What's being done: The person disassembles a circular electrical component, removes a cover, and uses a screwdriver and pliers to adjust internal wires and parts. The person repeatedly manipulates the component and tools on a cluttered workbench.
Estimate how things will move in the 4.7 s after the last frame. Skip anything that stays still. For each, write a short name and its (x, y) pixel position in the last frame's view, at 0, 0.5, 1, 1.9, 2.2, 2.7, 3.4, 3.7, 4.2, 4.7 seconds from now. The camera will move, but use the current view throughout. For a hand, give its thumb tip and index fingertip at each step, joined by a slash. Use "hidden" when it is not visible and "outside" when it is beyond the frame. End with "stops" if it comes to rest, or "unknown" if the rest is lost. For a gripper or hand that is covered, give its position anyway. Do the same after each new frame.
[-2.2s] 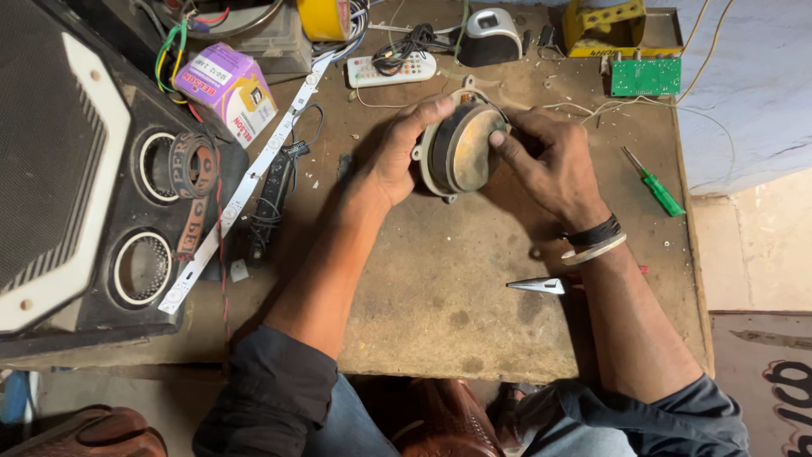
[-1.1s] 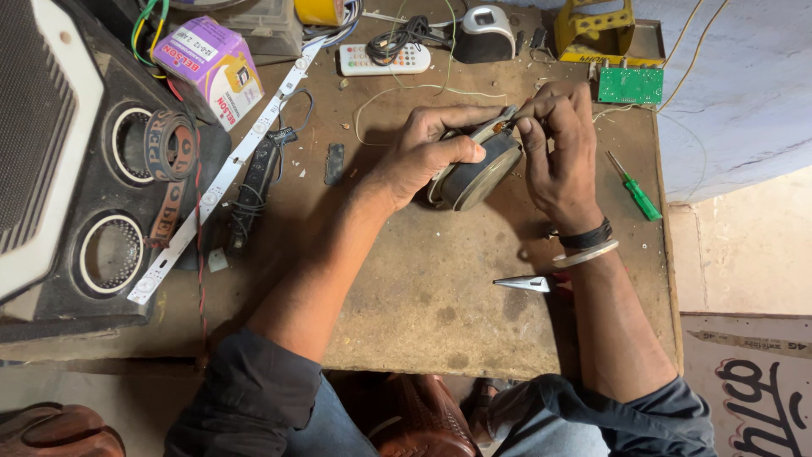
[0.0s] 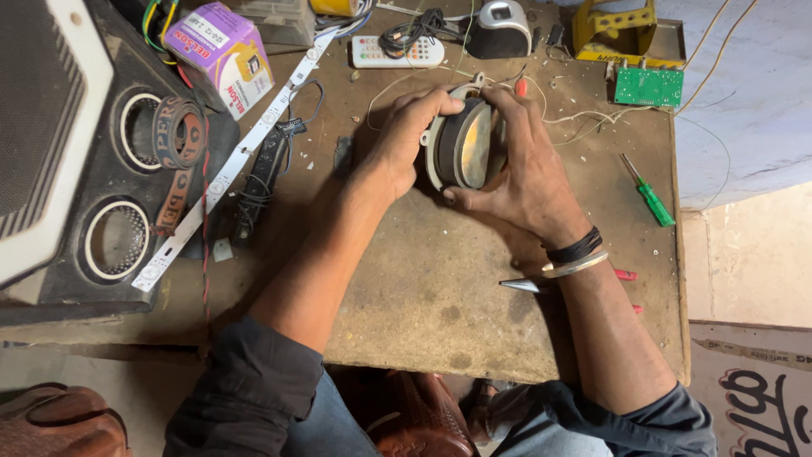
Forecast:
round metal speaker driver unit: (462, 142) (458, 151) (456, 150) (459, 151) (461, 152) (471, 158) (468, 164) (469, 161) (475, 161) (478, 160)
thin pale wire with red connector: (521, 88) (521, 88) (521, 88) (521, 88) (521, 88) (556, 144) (545, 144) (550, 135) (521, 125) (514, 109)
left hand: (450, 101)/(460, 102) (462, 98)/(475, 101) (466, 125)/(472, 97) (488, 128)/(476, 78) (478, 130)/(477, 88) (490, 155)/(502, 100) (485, 142)/(482, 110) (457, 103)/(455, 110) (469, 88)/(454, 98) (484, 97)/(476, 99)
right hand: (445, 196)/(489, 86) (444, 203)/(478, 96) (455, 210)/(481, 97) (451, 199)/(480, 104) (485, 145)/(499, 115) (556, 115)/(546, 126) (515, 124)/(520, 125) (533, 118)/(532, 120) (517, 129)/(520, 115) (507, 130)/(519, 98)

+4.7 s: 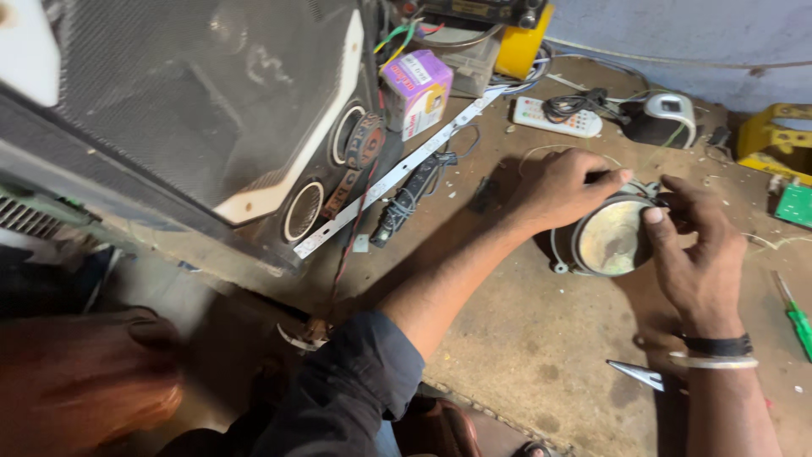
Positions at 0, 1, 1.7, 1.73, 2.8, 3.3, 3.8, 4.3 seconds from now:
round metal speaker driver unit: (609, 232) (624, 252) (628, 265) (626, 265) (646, 286) (634, 278) stops
thin pale wire with red connector: (662, 193) (657, 211) (650, 225) (649, 226) (612, 201) (593, 193) (599, 191) (602, 197)
left hand: (631, 176)/(619, 177) (651, 204)/(627, 208) (647, 212)/(646, 222) (648, 219)/(645, 227) (646, 260)/(596, 248) (612, 244)/(586, 236) (607, 246)/(616, 234) (606, 207)/(605, 205)
right hand: (651, 210)/(668, 184) (708, 203)/(673, 215) (683, 218)/(686, 249) (680, 219)/(683, 250) (683, 198)/(695, 210) (758, 201)/(769, 207) (713, 205)/(718, 208) (764, 285)/(789, 279)

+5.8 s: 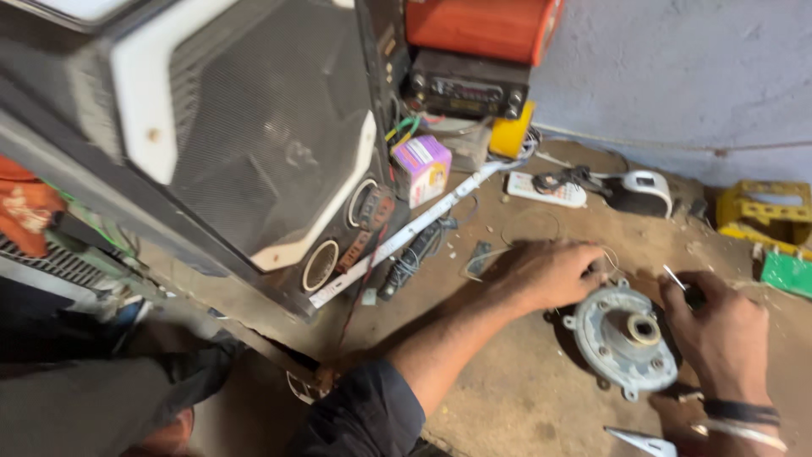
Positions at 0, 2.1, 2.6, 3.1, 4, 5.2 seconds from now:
round metal speaker driver unit: (625, 339) (625, 339) (625, 339) (625, 339) (625, 339) (595, 316)
green-handled screwdriver: (686, 289) hidden hidden hidden (683, 294) (719, 283)
thin pale wire with red connector: (604, 256) (554, 234) stops
left hand: (604, 278)/(596, 264) (428, 299)/(419, 301) (426, 305)/(422, 301) (441, 314)/(432, 312) (411, 299)/(399, 298) (594, 273)/(585, 264)

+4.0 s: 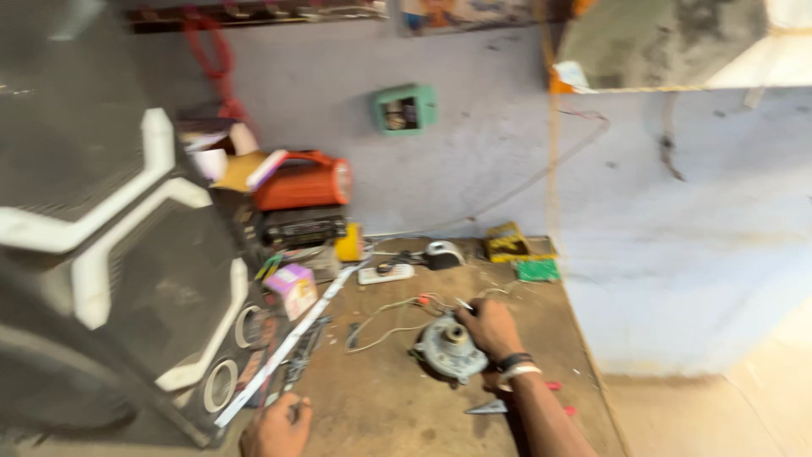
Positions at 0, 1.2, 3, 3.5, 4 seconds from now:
left hand: (309, 404)/(299, 408) (446, 313)/(441, 309) unknown
right hand: (458, 309)/(466, 313) (462, 303)/(471, 309) (446, 306)/(444, 304) (445, 311)/(443, 307) (439, 307)/(442, 309)

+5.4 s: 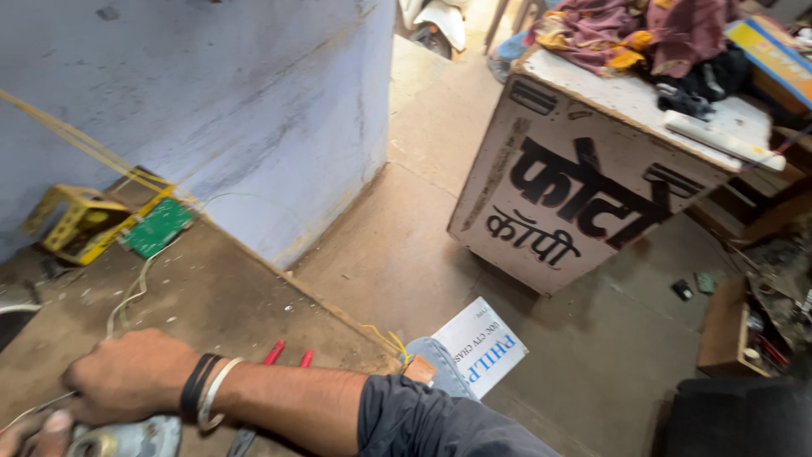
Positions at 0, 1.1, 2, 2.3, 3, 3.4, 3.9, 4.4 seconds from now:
round metal speaker driver unit: (124, 439) outside outside outside outside outside (114, 449) (116, 450)
left hand: (72, 403)/(69, 405) (55, 415)/(51, 413) (49, 416)/(43, 414) (52, 415)/(47, 412) (55, 414)/(45, 417) (52, 416)/(47, 413) (57, 409)/(57, 408) (60, 407)/(59, 412)
right hand: (70, 413)/(88, 399) (51, 411)/(80, 393) (46, 412)/(72, 394) (51, 411)/(75, 393) (48, 410)/(73, 394) (48, 412)/(70, 394) (53, 406)/(78, 389) (53, 406)/(79, 389)

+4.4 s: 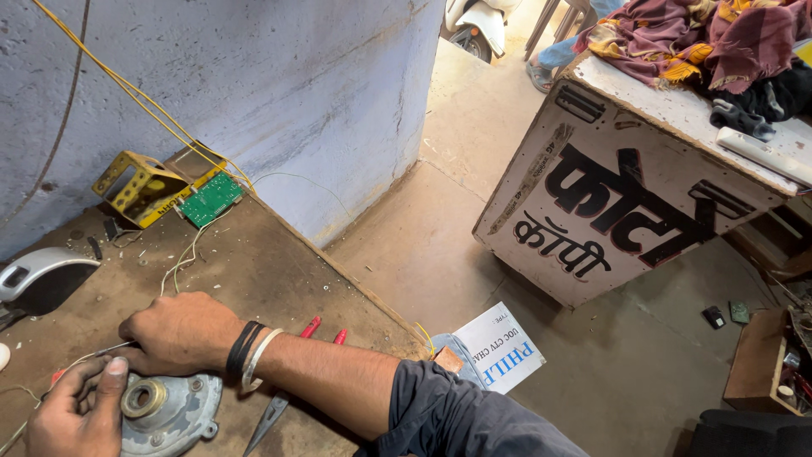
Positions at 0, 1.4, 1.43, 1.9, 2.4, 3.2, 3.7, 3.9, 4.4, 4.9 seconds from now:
round metal speaker driver unit: (165, 410) (163, 399) (158, 398) (133, 384) (122, 397) (139, 390) (163, 443) (164, 441) (155, 444) (160, 433)
green-handled screwdriver: (127, 344) (127, 286) (133, 284) (136, 288) (61, 328) (63, 357) (72, 377) hidden hidden hidden
left hand: (121, 363)/(118, 368) (101, 371)/(100, 369) (97, 370)/(99, 369) (49, 380)/(48, 381) (70, 384)/(70, 358) (83, 375)/(93, 349) (125, 381)/(129, 377) (126, 385)/(128, 373) (118, 390)/(120, 372) (119, 387)/(128, 378)
right hand: (122, 359)/(142, 347) (123, 302)/(103, 279) (130, 297)/(104, 271) (120, 299)/(115, 272) (51, 345)/(31, 303) (77, 377)/(21, 360) (70, 402)/(62, 377) (56, 370)/(72, 395) (23, 386)/(43, 416) (33, 357)/(102, 385)

